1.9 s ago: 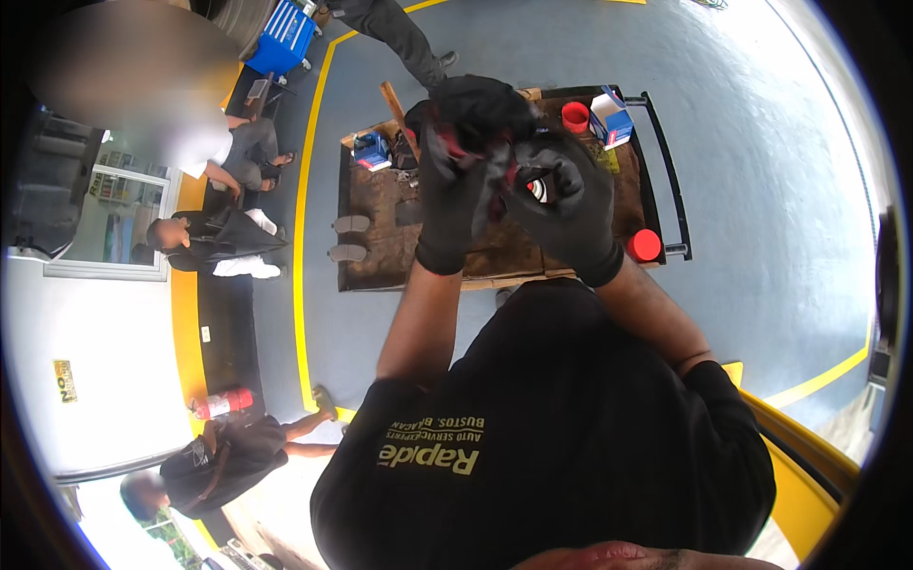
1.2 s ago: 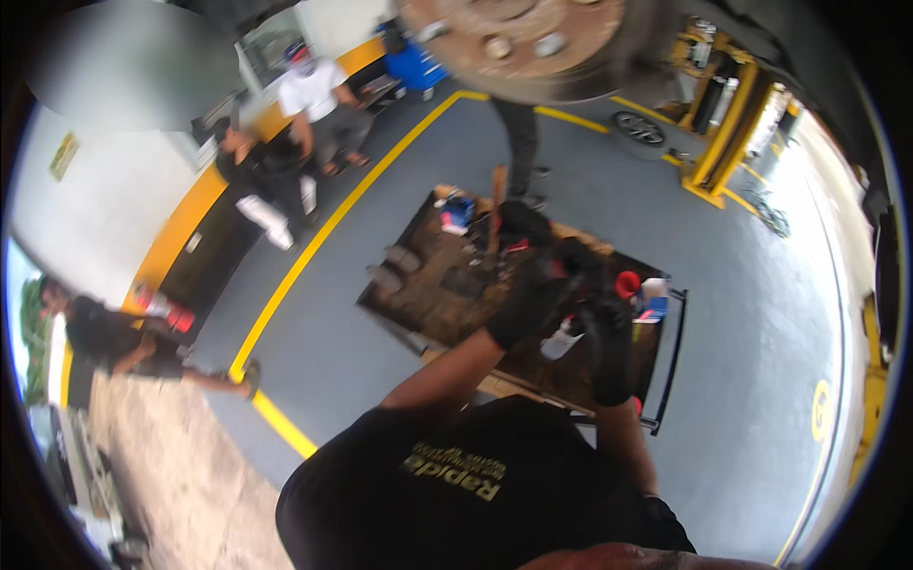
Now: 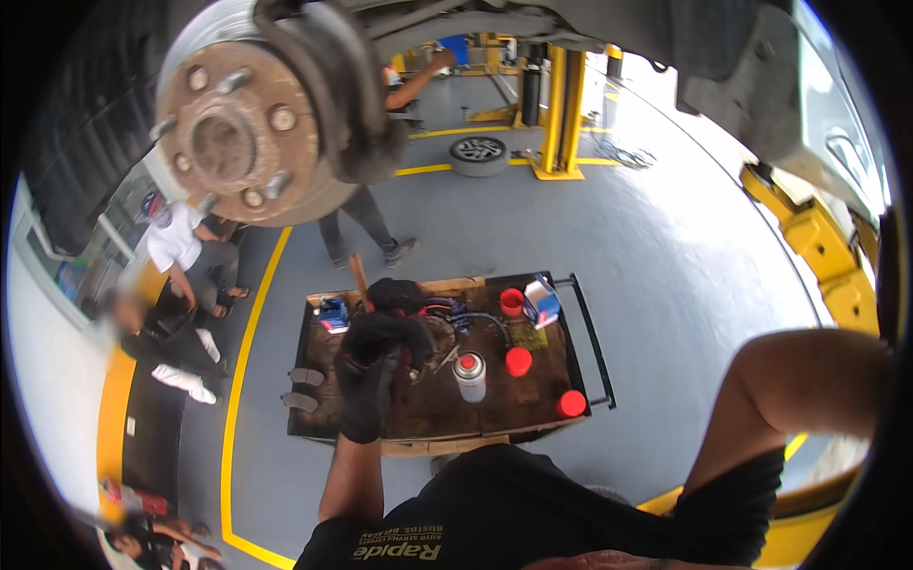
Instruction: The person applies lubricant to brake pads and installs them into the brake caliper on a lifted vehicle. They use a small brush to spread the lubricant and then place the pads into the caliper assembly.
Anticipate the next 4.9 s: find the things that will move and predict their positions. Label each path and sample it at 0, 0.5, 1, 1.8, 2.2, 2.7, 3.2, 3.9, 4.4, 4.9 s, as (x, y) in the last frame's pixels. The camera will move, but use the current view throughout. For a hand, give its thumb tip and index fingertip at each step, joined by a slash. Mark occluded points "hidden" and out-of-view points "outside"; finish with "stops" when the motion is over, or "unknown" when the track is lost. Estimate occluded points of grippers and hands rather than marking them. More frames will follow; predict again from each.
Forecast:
dark red and black rag: (385, 339) (410, 325) (446, 334) (507, 337) (503, 330) (496, 338) (460, 344) (442, 327) (455, 343) (380, 382)
metal caliper slide pin: hidden hidden hidden (532, 361) (529, 348) (514, 364) (499, 364) (531, 357) (526, 359) (537, 417)
left hand: (402, 343)/(401, 320) (425, 331)/(426, 312) (453, 342)/(459, 321) (520, 350)/(517, 329) (511, 337)/(509, 314) (515, 340)/(516, 321) (468, 339)/(467, 326) (448, 323)/(454, 302) (471, 337)/(462, 308) (390, 385)/(383, 375)

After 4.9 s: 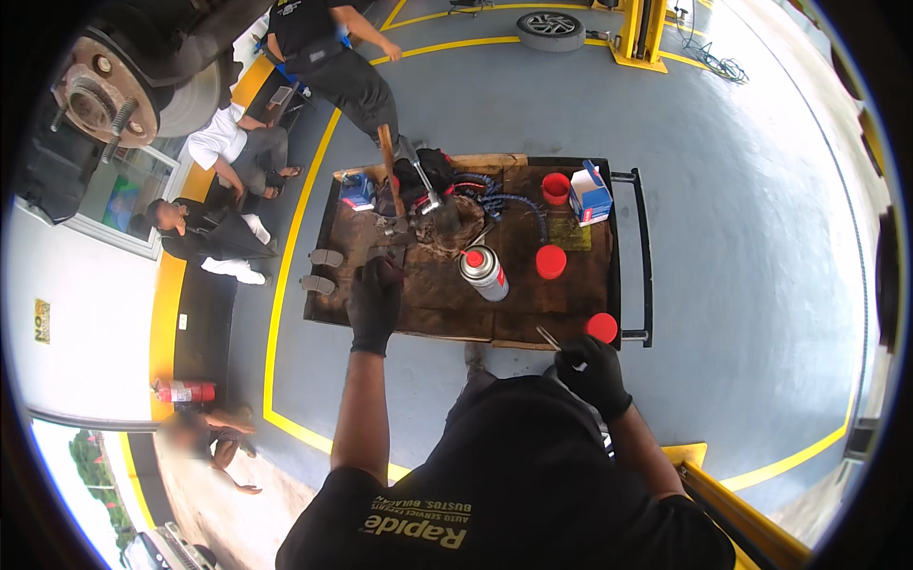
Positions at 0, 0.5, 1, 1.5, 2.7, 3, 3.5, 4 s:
dark red and black rag: (385, 268) (406, 306) stops
metal caliper slide pin: (551, 339) (466, 323) (389, 325) (402, 348) (500, 344) stops
small dark sandpaper piece: (448, 219) (448, 219) (442, 224) (455, 219) (515, 332) stops
left hand: (391, 274)/(385, 262) (448, 327)/(458, 328) (378, 328)/(388, 329) (391, 355)/(403, 350) (510, 346)/(503, 337) (505, 346)/(496, 334) (506, 345)/(492, 339) (500, 350)/(489, 338)
right hand: (561, 359)/(567, 350) (471, 351)/(477, 338) (428, 222)/(434, 196) (442, 222)/(446, 217) (518, 324)/(531, 302) (513, 324)/(529, 301) (513, 324)/(520, 308) (514, 321)/(524, 309)

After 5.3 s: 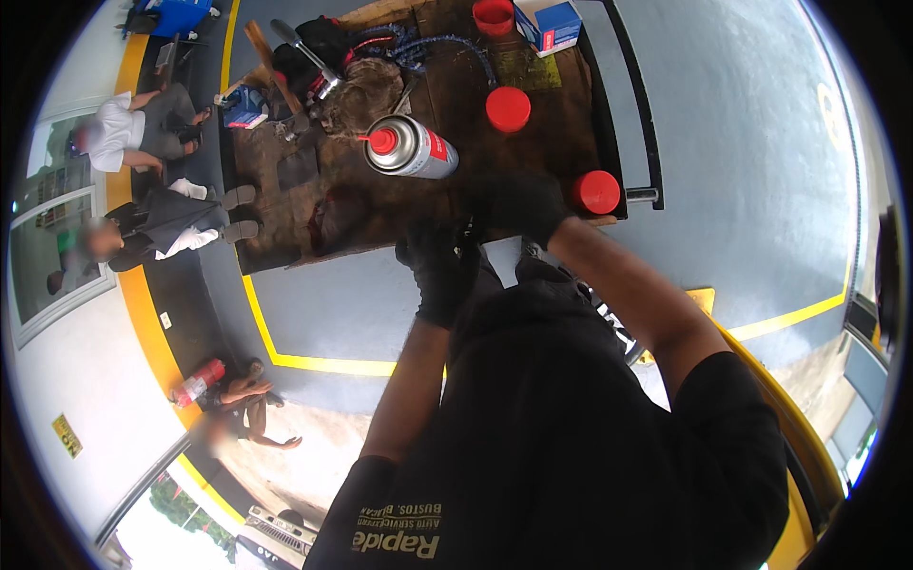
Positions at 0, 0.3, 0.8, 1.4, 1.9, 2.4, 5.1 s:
right hand: (481, 220)/(478, 196) (477, 211)/(476, 188) (483, 192)/(482, 180) (481, 222)/(484, 193) (473, 231)/(480, 196) (467, 226)/(478, 202) (467, 213)/(474, 198)

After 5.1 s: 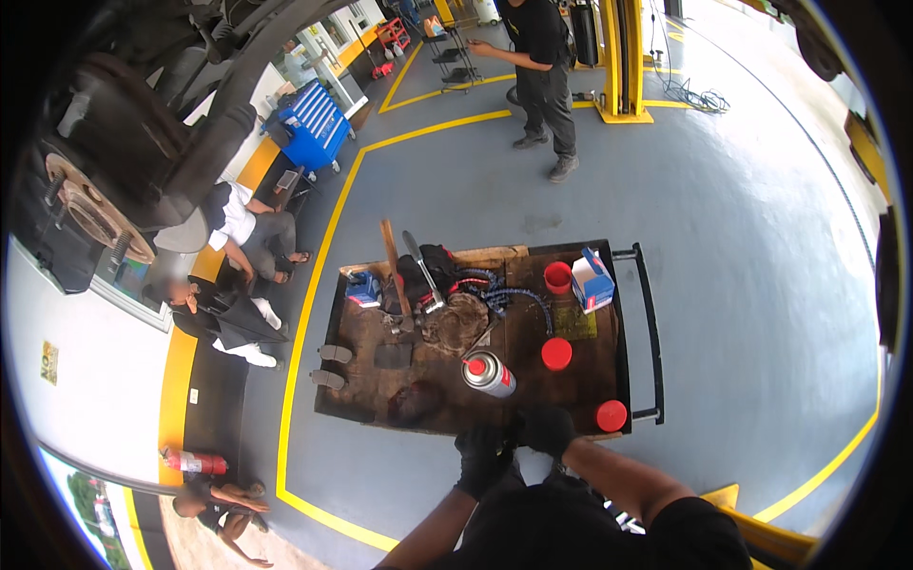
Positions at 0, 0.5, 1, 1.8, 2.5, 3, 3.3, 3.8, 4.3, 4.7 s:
metal caliper slide pin: hidden hidden (502, 446) (506, 438) (507, 436) (505, 436) (503, 437) (510, 426) (501, 434) (505, 431)
small dark sandpaper piece: hidden hidden (515, 432) (517, 423) (516, 430) (516, 422) (514, 416) (535, 408) (514, 422) (516, 415)
right hand: (516, 423)/(522, 413) (516, 425)/(521, 413) (524, 424)/(528, 417) (520, 426)/(526, 412) (519, 428)/(527, 417) (514, 427)/(522, 411) (517, 415)/(526, 403) (536, 407)/(542, 403) (510, 430)/(521, 409) (508, 436)/(521, 407)

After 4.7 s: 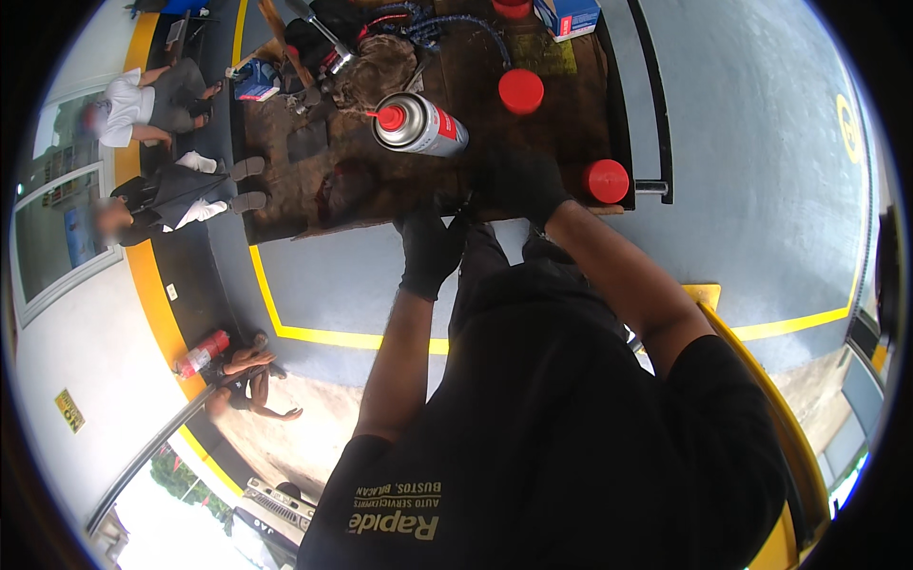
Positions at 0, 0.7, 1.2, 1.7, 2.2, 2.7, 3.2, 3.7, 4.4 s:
metal caliper slide pin: (464, 204) (462, 205) (467, 201) (461, 210) (472, 195) (454, 213) (467, 195) (446, 198) (385, 210)
small dark sandpaper piece: (475, 181) (476, 182) (481, 174) (474, 184) (509, 142) (468, 196) (482, 177) hidden hidden
left hand: (467, 217)/(453, 202) (466, 213)/(455, 202) (466, 220)/(453, 207) (463, 216)/(454, 206) (462, 215)/(453, 207) (461, 215)/(456, 201) (461, 207)/(453, 195) (409, 216)/(419, 210) (368, 231)/(370, 225)
right hand: (468, 211)/(481, 169) (474, 193)/(485, 156) (475, 201)/(481, 171) (472, 196)/(486, 162) (504, 146)/(517, 134) (469, 199)/(482, 173) (480, 177)/(487, 163) (515, 167)/(515, 151) (419, 171)/(403, 105)

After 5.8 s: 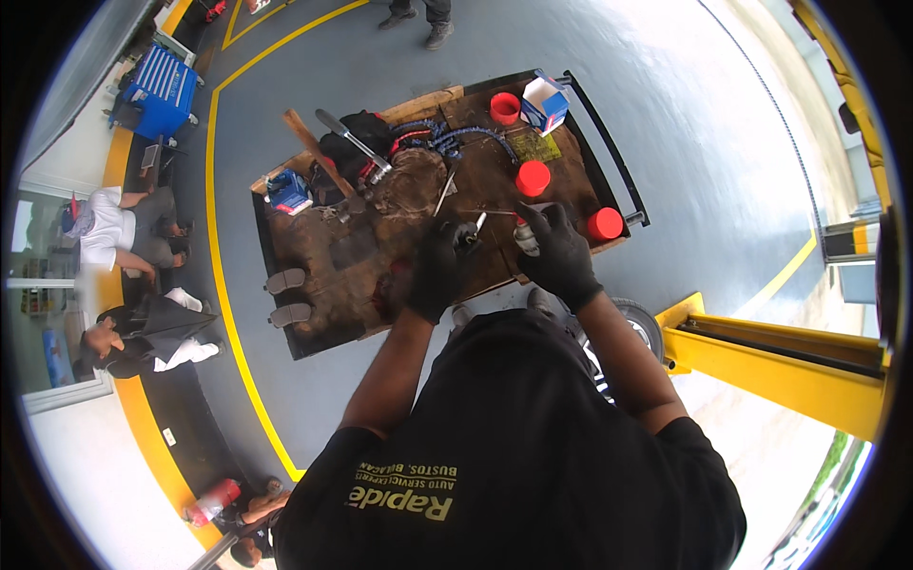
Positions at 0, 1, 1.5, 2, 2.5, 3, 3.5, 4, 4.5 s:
metal caliper slide pin: (476, 225) (483, 243) (502, 265) stops
spray can with red nozzle: (528, 232) (590, 146) (588, 148) (597, 153) stops
left hand: (478, 241)/(467, 228) (494, 263)/(483, 254) (515, 271)/(504, 269) (512, 261)/(503, 257) (508, 269)/(495, 269) (508, 264)/(493, 261) (494, 260)/(479, 257) (313, 204)/(285, 215) (305, 194)/(290, 202)
right hand: (525, 252)/(520, 206) (576, 149)/(599, 104) (576, 157)/(594, 117) (615, 163)/(643, 126) (614, 176)/(646, 141) (613, 179)/(634, 148) (612, 196)/(618, 181) (540, 247)/(550, 250) (539, 266)/(548, 273)

